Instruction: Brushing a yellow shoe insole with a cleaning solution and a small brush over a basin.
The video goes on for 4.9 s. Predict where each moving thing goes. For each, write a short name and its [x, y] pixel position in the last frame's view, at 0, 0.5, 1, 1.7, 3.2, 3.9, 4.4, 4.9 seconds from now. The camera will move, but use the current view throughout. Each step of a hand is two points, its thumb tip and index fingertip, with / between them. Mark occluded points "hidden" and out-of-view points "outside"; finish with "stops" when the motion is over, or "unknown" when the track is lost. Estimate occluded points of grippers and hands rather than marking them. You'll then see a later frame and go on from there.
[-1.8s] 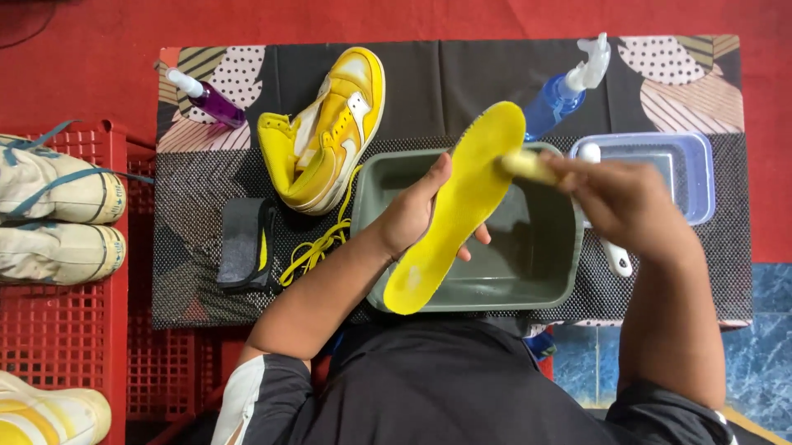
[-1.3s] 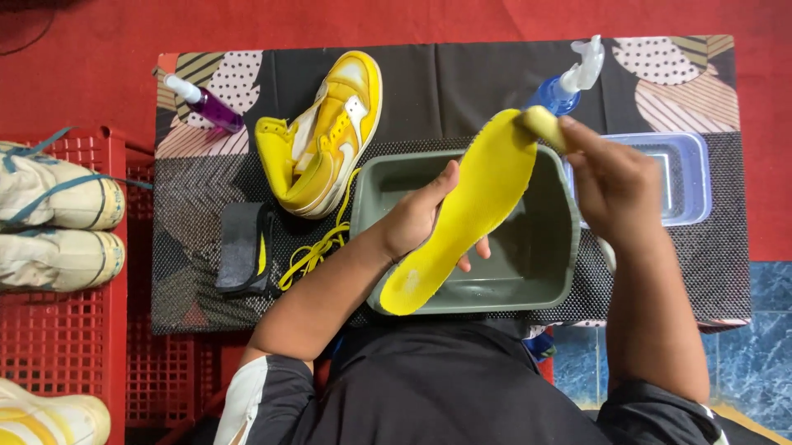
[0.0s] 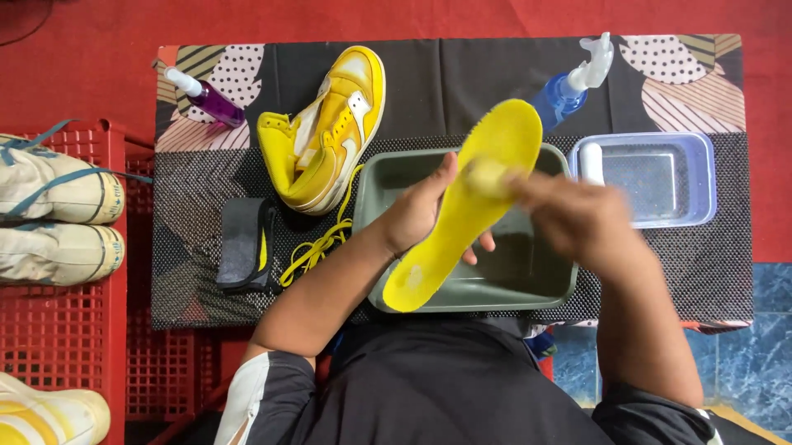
small pale yellow brush: [497, 180] [483, 217] [525, 166] [485, 214] [528, 163] [524, 151] [524, 169] [534, 160]
left hand: [450, 156]/[507, 192] [440, 152]/[505, 179] [448, 155]/[510, 183] [447, 156]/[499, 154] [436, 159]/[498, 181] [436, 160]/[496, 191] [436, 154]/[499, 188] [448, 164]/[493, 148]
right hand: [537, 204]/[517, 184] [522, 236]/[499, 211] [581, 195]/[552, 179] [527, 232]/[498, 211] [553, 189]/[542, 179] [556, 178]/[543, 173] [559, 194]/[547, 174] [564, 185]/[556, 158]

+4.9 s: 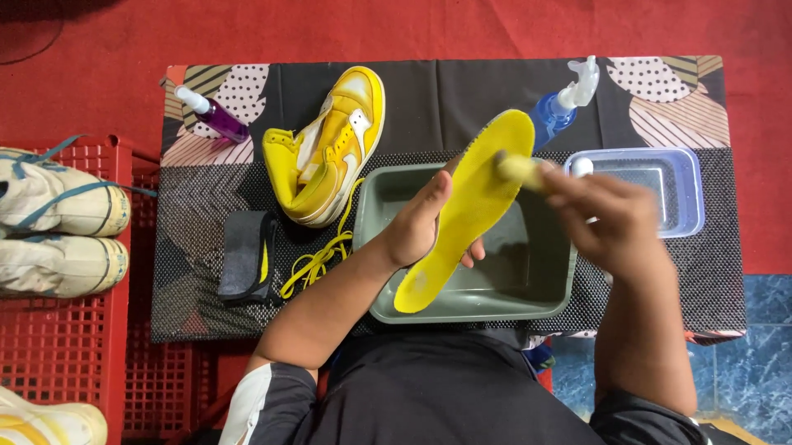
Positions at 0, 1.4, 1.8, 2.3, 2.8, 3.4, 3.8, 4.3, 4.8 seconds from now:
yellow shoe insole: [468, 209] [443, 188] [445, 188] [439, 183] [444, 185] [437, 180] [439, 181] [447, 190] [443, 189]
small pale yellow brush: [527, 173] [458, 225] [445, 226] [447, 240] [485, 186] [449, 251] [463, 216] [455, 221] [457, 242]
left hand: [445, 176]/[488, 161] [407, 143]/[469, 154] [404, 141]/[471, 153] [391, 138]/[457, 140] [401, 143]/[466, 144] [391, 139]/[461, 144] [392, 144]/[458, 147] [413, 142]/[468, 151] [407, 139]/[456, 148]
right hand: [556, 197]/[548, 171] [491, 247]/[469, 228] [477, 247]/[456, 228] [479, 255]/[456, 238] [517, 218]/[497, 187] [486, 266]/[458, 248] [506, 243]/[485, 227] [489, 242]/[462, 225] [488, 251]/[464, 236]

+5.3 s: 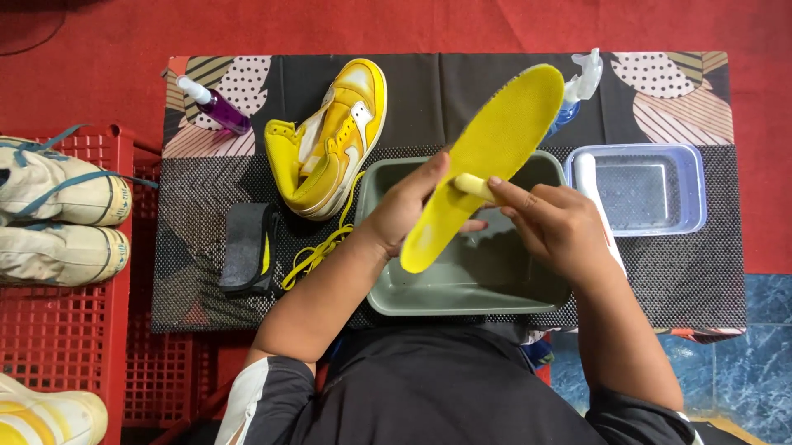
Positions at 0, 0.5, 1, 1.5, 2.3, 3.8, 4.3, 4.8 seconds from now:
yellow shoe insole: [483, 164] [471, 150] [472, 153] [480, 151] [480, 147] [478, 146] [483, 144] [495, 149]
small pale yellow brush: [479, 187] [488, 176] [462, 225] [465, 215] [482, 195] [462, 226] [528, 176] [520, 177]
left hand: [447, 156]/[480, 145] [430, 143]/[480, 153] [429, 142]/[477, 158] [451, 149]/[496, 158] [435, 148]/[468, 153] [432, 144]/[462, 148] [432, 154]/[473, 149] [448, 153]/[483, 161]
right hand: [509, 208]/[493, 181] [528, 205]/[508, 183] [502, 240]/[479, 225] [499, 231]/[482, 214] [523, 220]/[503, 199] [504, 238]/[475, 225] [551, 197]/[557, 182] [553, 216]/[540, 207]

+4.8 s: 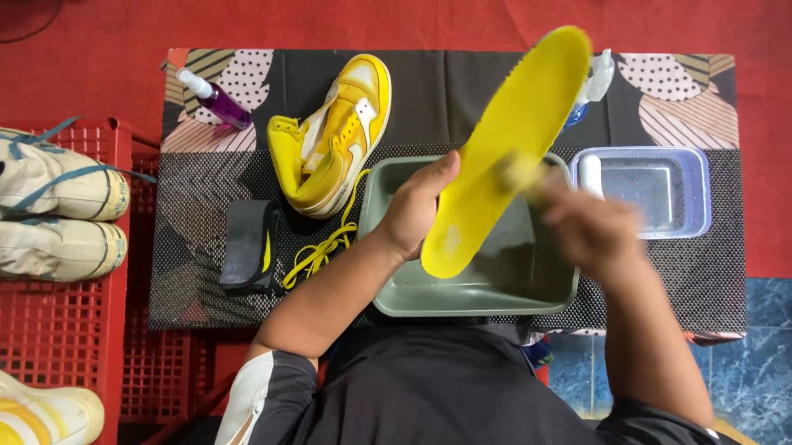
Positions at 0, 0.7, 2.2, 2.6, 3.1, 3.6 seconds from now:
yellow shoe insole: [505, 148] [495, 140] [474, 156] [460, 146] [466, 142] [448, 139]
small pale yellow brush: [527, 177] [500, 167] [465, 195] [457, 214] [485, 174] [465, 178]
left hand: [457, 151]/[493, 160] [449, 148]/[490, 152] [432, 130]/[495, 145] [414, 116]/[481, 133] [426, 122]/[486, 128] [399, 120]/[474, 123]
right hand: [559, 217]/[547, 208] [531, 204]/[516, 204] [496, 224]/[481, 199] [488, 237]/[469, 212] [516, 208]/[501, 173] [496, 204]/[484, 177]

